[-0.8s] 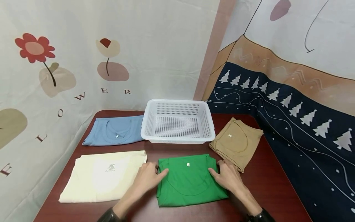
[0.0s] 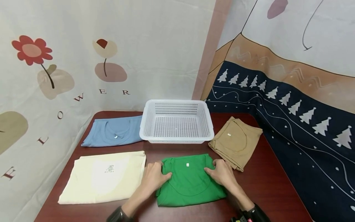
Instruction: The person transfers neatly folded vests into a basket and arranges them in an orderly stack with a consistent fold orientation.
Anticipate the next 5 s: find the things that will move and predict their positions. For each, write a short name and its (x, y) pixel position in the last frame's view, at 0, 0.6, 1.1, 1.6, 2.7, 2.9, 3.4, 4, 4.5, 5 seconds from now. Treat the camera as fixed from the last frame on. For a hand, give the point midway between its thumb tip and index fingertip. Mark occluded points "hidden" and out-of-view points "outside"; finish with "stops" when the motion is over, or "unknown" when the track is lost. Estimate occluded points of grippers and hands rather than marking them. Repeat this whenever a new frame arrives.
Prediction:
folded green vest: (189, 180) (189, 180) (188, 179) (185, 176) (178, 151) (176, 145) (174, 132) (173, 120) (175, 116) (176, 116)
left hand: (167, 175) (168, 173) (166, 168) (162, 167) (151, 142) (151, 136) (149, 122) (149, 109) (153, 103) (155, 104)
right hand: (211, 171) (213, 169) (211, 170) (210, 167) (202, 143) (201, 137) (199, 126) (198, 115) (199, 109) (200, 110)

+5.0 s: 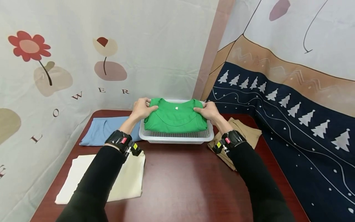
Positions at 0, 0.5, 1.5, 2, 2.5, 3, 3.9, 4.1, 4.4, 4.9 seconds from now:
folded green vest: (176, 117) (176, 123) (176, 126) stops
left hand: (154, 103) (158, 110) (157, 114) (158, 119) (158, 118) (162, 116) (166, 110) (163, 110) (157, 111) (146, 120)
right hand: (200, 110) (199, 115) (197, 120) (196, 123) (193, 127) (191, 123) (189, 114) (188, 113) (187, 116) (185, 122)

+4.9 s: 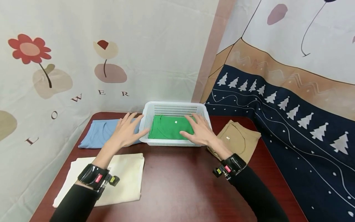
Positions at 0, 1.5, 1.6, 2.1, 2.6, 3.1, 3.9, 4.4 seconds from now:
folded cream vest: (107, 175) (107, 175) (107, 175) (107, 175) (107, 175) (107, 175) (101, 180) (101, 181)
left hand: (145, 123) (100, 148) (97, 149) (89, 155) (81, 159) (74, 166) (74, 176) (75, 180)
right hand: (184, 124) (151, 151) (150, 153) (141, 161) (135, 166) stops

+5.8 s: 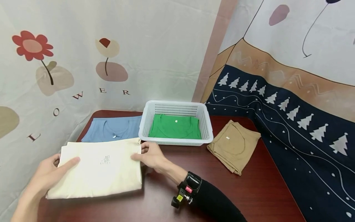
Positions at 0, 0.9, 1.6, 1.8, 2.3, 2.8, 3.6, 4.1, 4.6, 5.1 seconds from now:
folded cream vest: (99, 169) (119, 143) (145, 130) (152, 127) (165, 120) (172, 116) (176, 121) (175, 124) stops
left hand: (72, 161) (95, 132) (121, 118) (130, 115) (142, 111) (149, 108) (153, 114) (155, 116) (156, 120) (155, 121)
right hand: (132, 157) (153, 134) (176, 123) (183, 121) (194, 114) (200, 109) (201, 115) (200, 117) (197, 121) (197, 121)

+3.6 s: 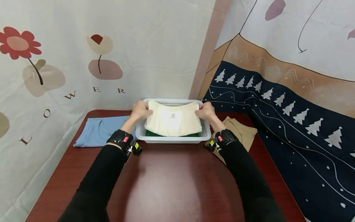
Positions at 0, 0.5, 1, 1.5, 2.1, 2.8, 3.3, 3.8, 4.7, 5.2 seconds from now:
left hand: (150, 113) (152, 115) (152, 119) (152, 120) (155, 121) (156, 112) (157, 108) (159, 112) (183, 128) (208, 140)
right hand: (198, 112) (197, 115) (195, 119) (194, 119) (193, 119) (190, 116) (189, 111) (188, 112) (207, 122) (223, 122)

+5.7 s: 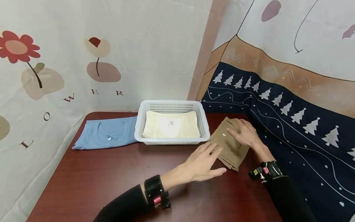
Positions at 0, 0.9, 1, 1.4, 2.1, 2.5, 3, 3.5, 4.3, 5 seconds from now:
folded tan vest: (231, 144) (231, 144) (231, 144) (231, 139) (230, 144) (231, 147) (232, 151) (232, 155) (235, 162) (238, 157)
left hand: (225, 159) (219, 154) (218, 152) (215, 149) (214, 154) (214, 156) (214, 153) (212, 155) (216, 161) (217, 154)
right hand: (233, 124) (241, 127) (241, 128) (241, 128) (244, 134) (245, 138) (249, 145) (250, 151) (250, 154) (259, 148)

